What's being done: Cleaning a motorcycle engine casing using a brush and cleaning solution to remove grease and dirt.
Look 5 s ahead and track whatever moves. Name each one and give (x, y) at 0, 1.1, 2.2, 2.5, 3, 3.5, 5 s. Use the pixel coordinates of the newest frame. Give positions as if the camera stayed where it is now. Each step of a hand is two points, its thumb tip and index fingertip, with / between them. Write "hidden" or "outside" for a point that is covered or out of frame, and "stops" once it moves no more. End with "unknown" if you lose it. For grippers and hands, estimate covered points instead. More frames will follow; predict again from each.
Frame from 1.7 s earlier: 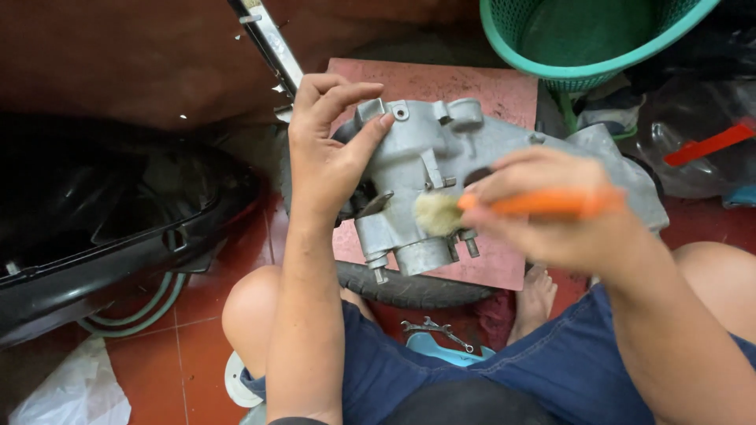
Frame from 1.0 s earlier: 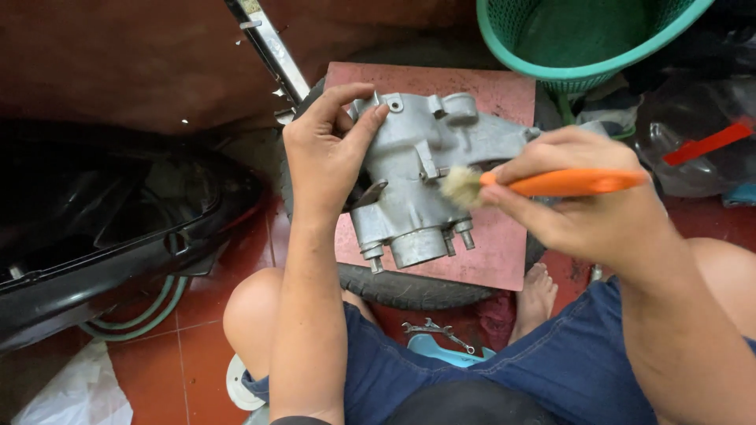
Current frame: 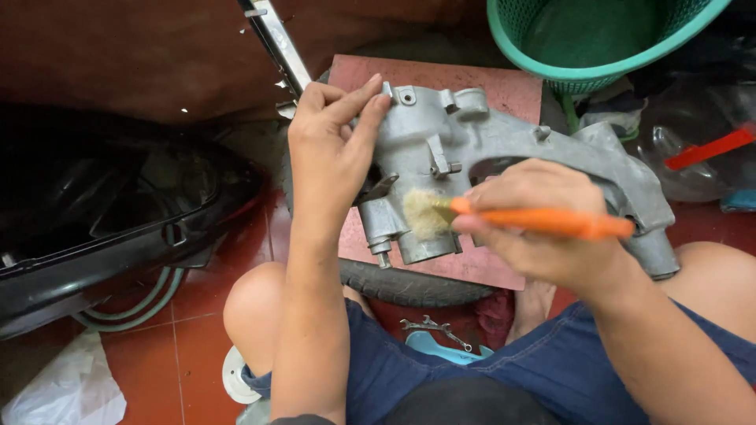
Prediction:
grey metal engine casing: (475, 146) (479, 152) (475, 149) (469, 154) (436, 159) (402, 130) (400, 194)
orange-handled paintbrush: (515, 218) (535, 186) (487, 212) (488, 212) (492, 159) (420, 171) (357, 114)
left hand: (384, 101)/(377, 81) (348, 206)/(385, 106) (328, 144)/(331, 109) (315, 137)/(334, 127) (351, 145)/(353, 140) (278, 148)/(308, 113) (291, 135)/(317, 107)
right hand: (459, 229)/(473, 208) (477, 195)/(495, 174) (444, 235)/(451, 217) (443, 239)/(444, 216) (451, 150)/(467, 148) (395, 200)/(385, 175) (341, 154)/(347, 114)

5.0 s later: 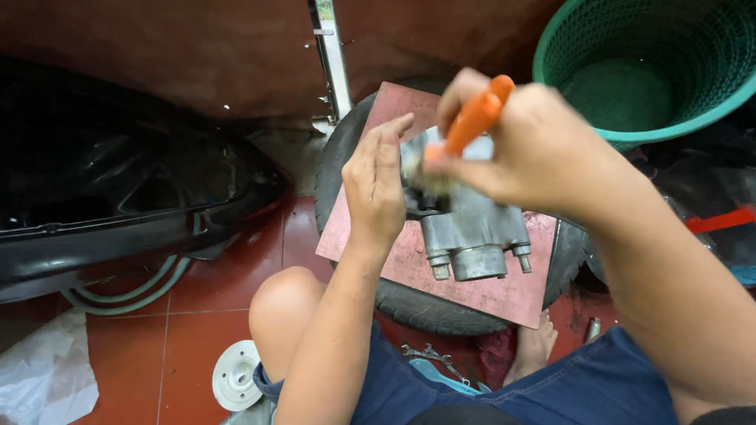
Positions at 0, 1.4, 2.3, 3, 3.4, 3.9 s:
grey metal engine casing: (478, 213) (525, 203) (519, 195) (536, 170) (536, 172) (539, 181)
orange-handled paintbrush: (463, 132) (622, 146) (619, 180) (592, 194) (584, 194) (562, 215)
left hand: (389, 140)/(411, 120) (413, 150)/(422, 143) (411, 149)/(417, 145) (407, 143)/(411, 139) (409, 145)/(413, 143) (405, 135)/(417, 143)
right hand: (437, 165)/(454, 130) (581, 164)/(581, 144) (580, 180)/(593, 177) (574, 189)/(586, 192) (580, 186)/(593, 193) (564, 205)/(572, 212)

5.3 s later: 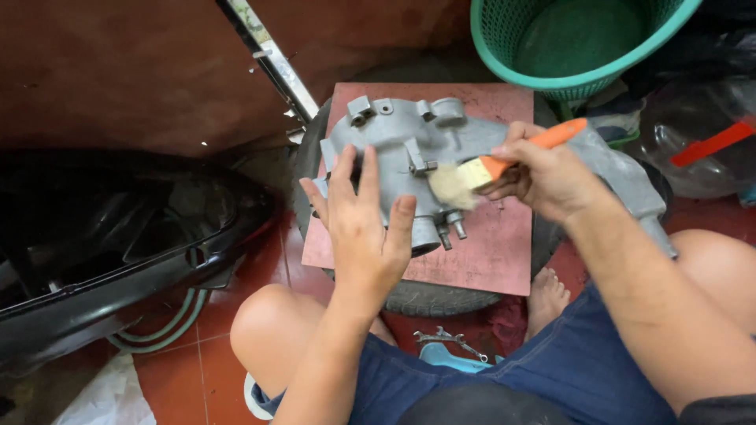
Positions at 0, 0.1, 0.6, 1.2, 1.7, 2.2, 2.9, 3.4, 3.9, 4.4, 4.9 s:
grey metal engine casing: (449, 146) (452, 145) (444, 147) (433, 151) (430, 150) (430, 150) (426, 149) (429, 149) (432, 150) (433, 151) (438, 146)
orange-handled paintbrush: (508, 158) (515, 153) (534, 217) (525, 212) (498, 223) (484, 223) (469, 261) (459, 297) (445, 294) (468, 303) (471, 306)
left hand: (414, 197)/(373, 148) (413, 197)/(378, 143) (382, 184)/(381, 155) (380, 187)/(386, 160) (370, 179)/(379, 154) (372, 179)/(383, 153) (384, 185)/(396, 161) (386, 188)/(404, 169) (385, 183)/(403, 167) stops
right hand: (503, 149)/(515, 153) (508, 144)/(519, 147) (506, 235)/(497, 222) (490, 225)/(486, 211) (475, 240)/(463, 220) (451, 238)/(447, 220) (455, 257)/(453, 250) (442, 282)/(453, 287) (436, 283)/(435, 282) (450, 283)/(461, 291) (451, 291)/(455, 290)

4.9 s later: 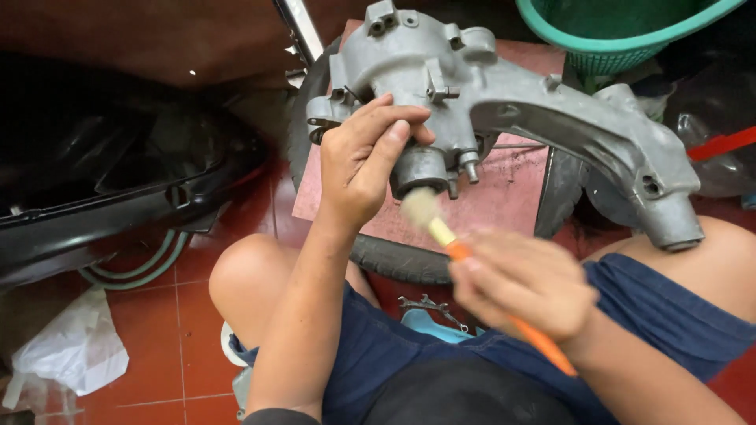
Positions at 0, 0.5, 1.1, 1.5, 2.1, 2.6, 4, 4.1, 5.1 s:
orange-handled paintbrush: (484, 279) (536, 237) (513, 242) (505, 228) (526, 228) (527, 228) (518, 230) (500, 241) (476, 242)
right hand: (463, 262)/(470, 261) (502, 217)/(517, 209) (485, 223)/(495, 225) (481, 206)/(486, 206) (498, 211)/(508, 206) (496, 210)/(512, 209) (478, 214)/(484, 195) (465, 218)/(466, 197) (452, 215)/(445, 195)

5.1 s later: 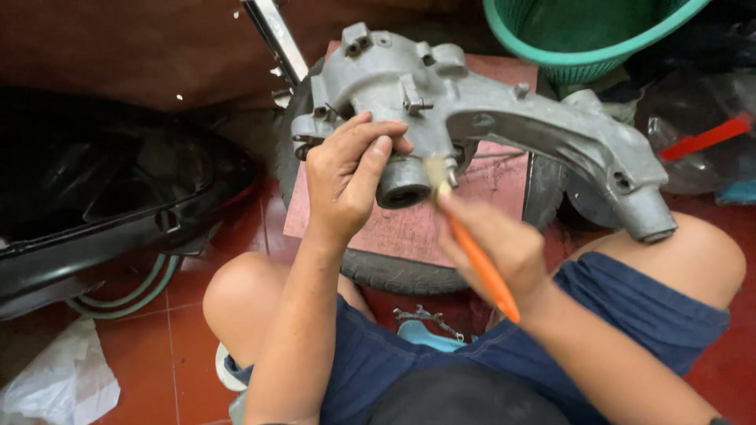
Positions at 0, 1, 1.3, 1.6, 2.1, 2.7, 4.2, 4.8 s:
orange-handled paintbrush: (468, 242) (493, 241) (478, 253) (474, 251) (465, 254) (482, 241) (519, 177) (476, 203)
left hand: (383, 137)/(406, 130) (391, 144)/(411, 136) (393, 143)/(411, 135) (394, 142)/(413, 133) (392, 144)/(411, 136) (392, 142)/(411, 136) (346, 147)/(355, 141) (377, 158)/(400, 159)
right hand: (444, 217)/(436, 198) (459, 222)/(457, 206) (446, 233)/(440, 218) (445, 232)/(441, 225) (435, 242)/(438, 234) (454, 231)/(453, 218) (496, 155)/(496, 143) (446, 186)/(461, 185)

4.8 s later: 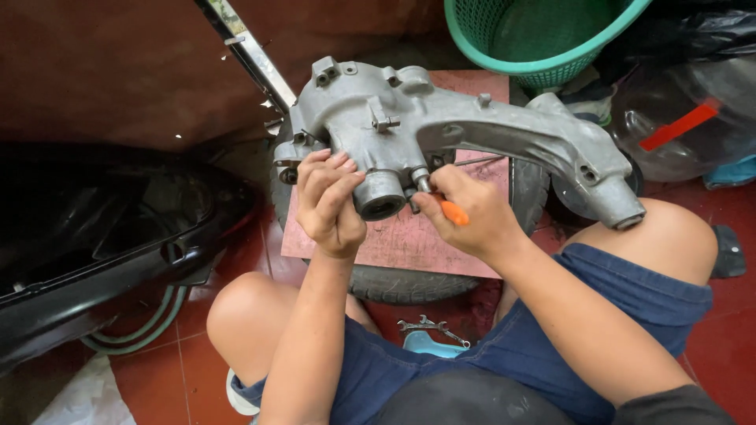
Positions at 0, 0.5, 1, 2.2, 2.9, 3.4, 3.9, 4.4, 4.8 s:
grey metal engine casing: (416, 117) (421, 120) (417, 127) (412, 149) (408, 162) (415, 194) (418, 188) (421, 177) (410, 168)
orange-handled paintbrush: (449, 208) (438, 209) (454, 203) (453, 171) (429, 226) (433, 261) (423, 258) (392, 236) (390, 214)
left hand: (345, 177)/(368, 175) (339, 175)/(367, 184) (346, 188)/(372, 198) (325, 111)/(348, 120) (321, 93)/(330, 92) (346, 118)/(357, 117) (369, 98)/(371, 92) (374, 132)/(363, 107) (352, 177)/(340, 180)
right hand: (418, 195)/(433, 192) (415, 191)/(438, 199) (434, 183)/(447, 199) (438, 178)/(447, 186) (441, 232)/(449, 228) (442, 266)/(452, 265) (434, 267)/(440, 267) (396, 246)/(412, 249) (398, 229)/(402, 230)

